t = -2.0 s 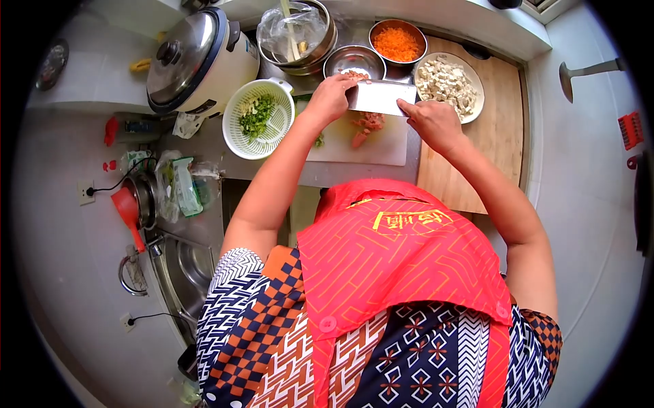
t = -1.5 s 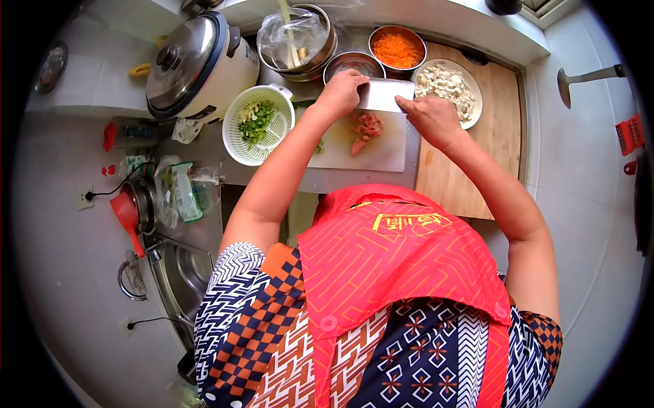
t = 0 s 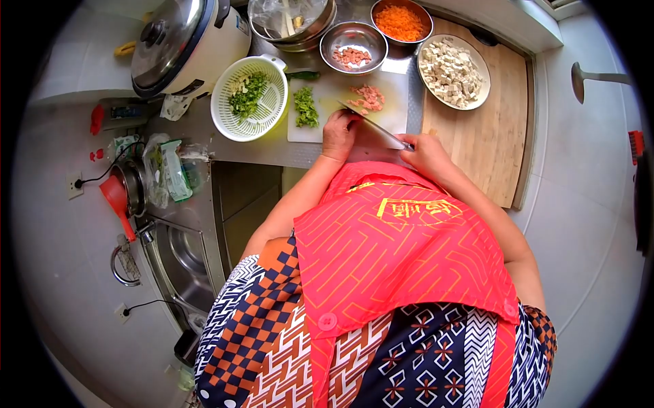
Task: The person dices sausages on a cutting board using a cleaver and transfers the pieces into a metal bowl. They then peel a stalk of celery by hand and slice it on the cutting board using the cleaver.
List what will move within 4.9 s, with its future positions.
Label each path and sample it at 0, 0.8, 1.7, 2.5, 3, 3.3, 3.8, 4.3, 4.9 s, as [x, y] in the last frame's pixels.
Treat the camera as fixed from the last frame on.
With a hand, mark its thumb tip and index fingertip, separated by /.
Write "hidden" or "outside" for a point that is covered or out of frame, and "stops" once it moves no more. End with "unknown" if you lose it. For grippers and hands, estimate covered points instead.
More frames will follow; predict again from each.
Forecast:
steel cleaver with wooden handle: [376, 126] [376, 126] [374, 127] [374, 128] [375, 129] [374, 134] [374, 136] [375, 141] [376, 132]

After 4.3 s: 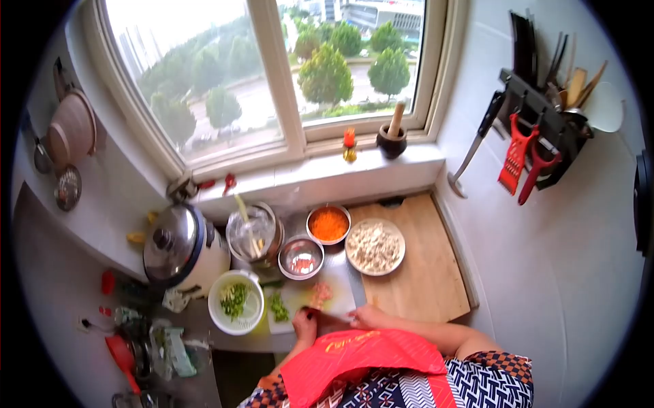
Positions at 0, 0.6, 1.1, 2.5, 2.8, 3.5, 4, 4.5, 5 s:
steel cleaver with wooden handle: [331, 318] [329, 312] [327, 314] [323, 310] [320, 294] [320, 270] [320, 277] [328, 304] [329, 312]
left hand: [313, 313]/[312, 310] [315, 310]/[313, 309] [312, 313]/[312, 309] [302, 319]/[300, 313] [289, 307]/[291, 302] [293, 265]/[302, 257] [289, 262]/[293, 254] [291, 309]/[287, 306] [315, 314]/[314, 311]
right hand: [351, 324]/[345, 315] [355, 322]/[348, 316] [353, 321]/[343, 314] [350, 321]/[343, 310] [352, 304]/[341, 294] [342, 275]/[336, 272] [347, 284]/[339, 278] [358, 317]/[350, 308] [356, 324]/[351, 316]

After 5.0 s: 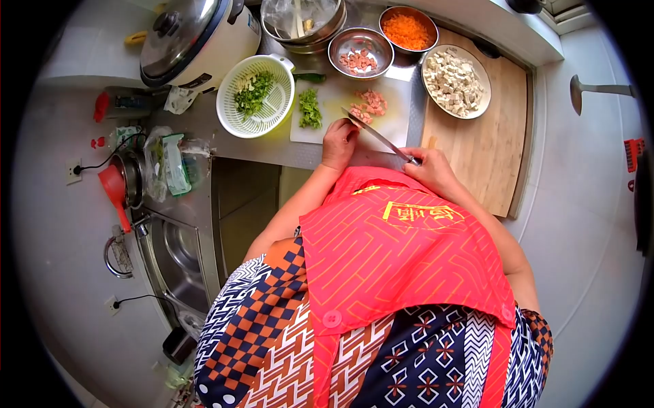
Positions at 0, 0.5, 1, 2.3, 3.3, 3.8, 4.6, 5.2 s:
right hand: [408, 166]/[403, 153] [406, 166]/[400, 152] [405, 162]/[396, 152] [396, 164]/[390, 153] [395, 166]/[388, 155] [394, 165]/[388, 153] [399, 161]/[394, 157] [404, 162]/[399, 158]

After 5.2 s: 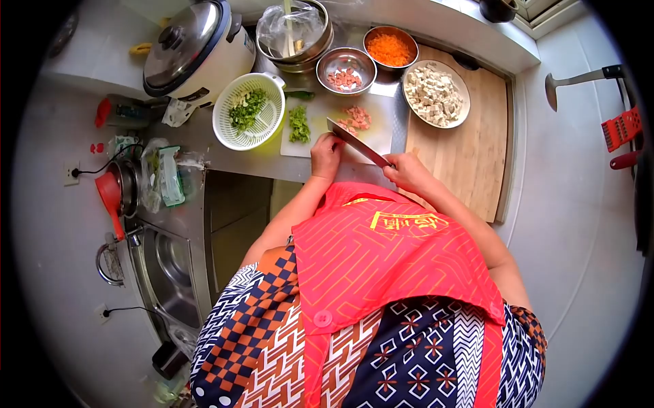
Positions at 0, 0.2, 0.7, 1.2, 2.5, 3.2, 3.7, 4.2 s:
steel cleaver with wooden handle: [359, 144] [355, 144] [359, 144] [360, 145] [361, 145] [365, 142] [357, 119] [353, 91]
left hand: [340, 143]/[340, 141] [339, 143]/[340, 141] [339, 143]/[340, 141] [339, 143]/[339, 141] [338, 143]/[338, 141] [324, 139]/[327, 134] [307, 89]/[311, 84] [320, 88]/[335, 85]
right hand: [387, 169]/[383, 167] [382, 167]/[379, 167] [386, 170]/[382, 169] [390, 170]/[385, 168] [390, 169]/[384, 167] [393, 171]/[389, 171] [389, 154]/[383, 142] [376, 122]/[367, 106]

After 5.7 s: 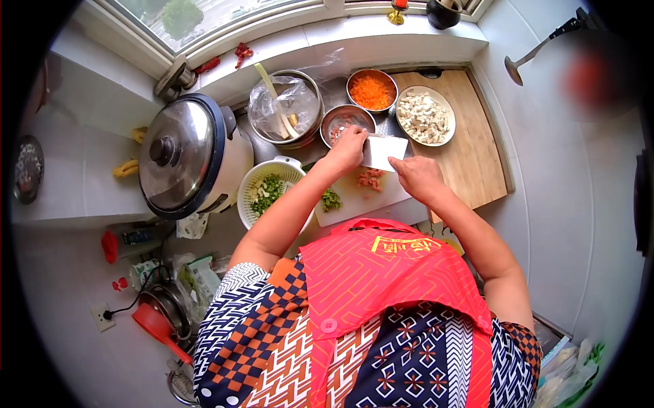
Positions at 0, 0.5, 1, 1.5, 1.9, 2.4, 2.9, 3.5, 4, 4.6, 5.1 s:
steel cleaver with wooden handle: [382, 153] [383, 155] [380, 147] [385, 150] [401, 162] [410, 201] [397, 206] [378, 203] [388, 175] [366, 160] [368, 158]
heap of diced pink sausage: [371, 180] [371, 180] [371, 180] [371, 180] [371, 180] [371, 180] [372, 172] [367, 176] [363, 152] hidden hidden
left hand: [355, 143]/[366, 134] [322, 134]/[329, 117] [344, 156]/[367, 137] [339, 143]/[352, 122] [347, 157]/[356, 147] [360, 204]/[358, 175] [367, 193]/[364, 171] [363, 187]/[365, 170] [367, 164]/[362, 142] [345, 119]/[341, 110] [350, 122]/[349, 118]
right hand: [402, 172]/[392, 161] [399, 180]/[394, 162] [401, 174]/[402, 175] [406, 177]/[406, 178] [417, 189]/[419, 194] [418, 230]/[417, 232] [404, 236]/[403, 238] [388, 230]/[388, 232] [394, 210]/[396, 212] [384, 180]/[384, 185] [386, 178]/[386, 182]

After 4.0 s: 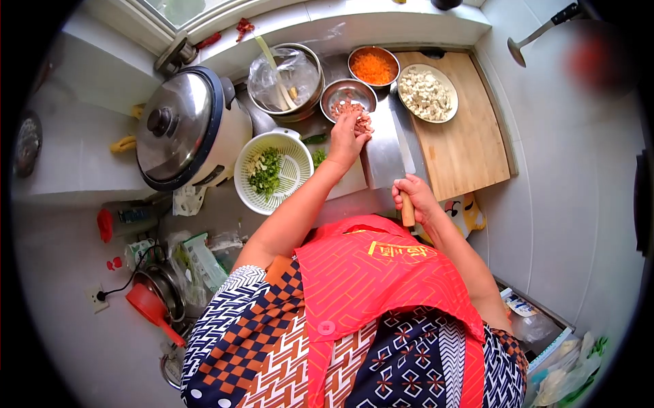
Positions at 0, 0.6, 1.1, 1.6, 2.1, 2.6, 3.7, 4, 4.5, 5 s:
steel cleaver with wooden handle: [388, 146] [366, 129] [368, 126] [400, 145] [415, 165] [402, 159] [397, 140] [373, 124] [376, 113] [384, 117]
heap of diced pink sausage: [363, 124] hidden hidden [371, 140] [371, 140] [377, 141] [381, 116] [357, 110] [355, 103] [349, 97]
left hand: [367, 136]/[362, 113] [346, 92]/[342, 84] [350, 95]/[350, 90] [346, 101]/[346, 97] [360, 153]/[361, 134] [372, 146]/[368, 128] [393, 125]/[376, 103] [355, 97]/[361, 83] [365, 121]/[375, 107] [359, 110]/[359, 98]
right hand: [395, 182]/[397, 184] [384, 149]/[384, 154] [386, 146]/[387, 151] [418, 173]/[419, 177] [420, 195]/[420, 197] [406, 189]/[406, 190] [408, 170]/[409, 174] [391, 133]/[391, 140] [395, 116]/[396, 124] [411, 117]/[412, 125]

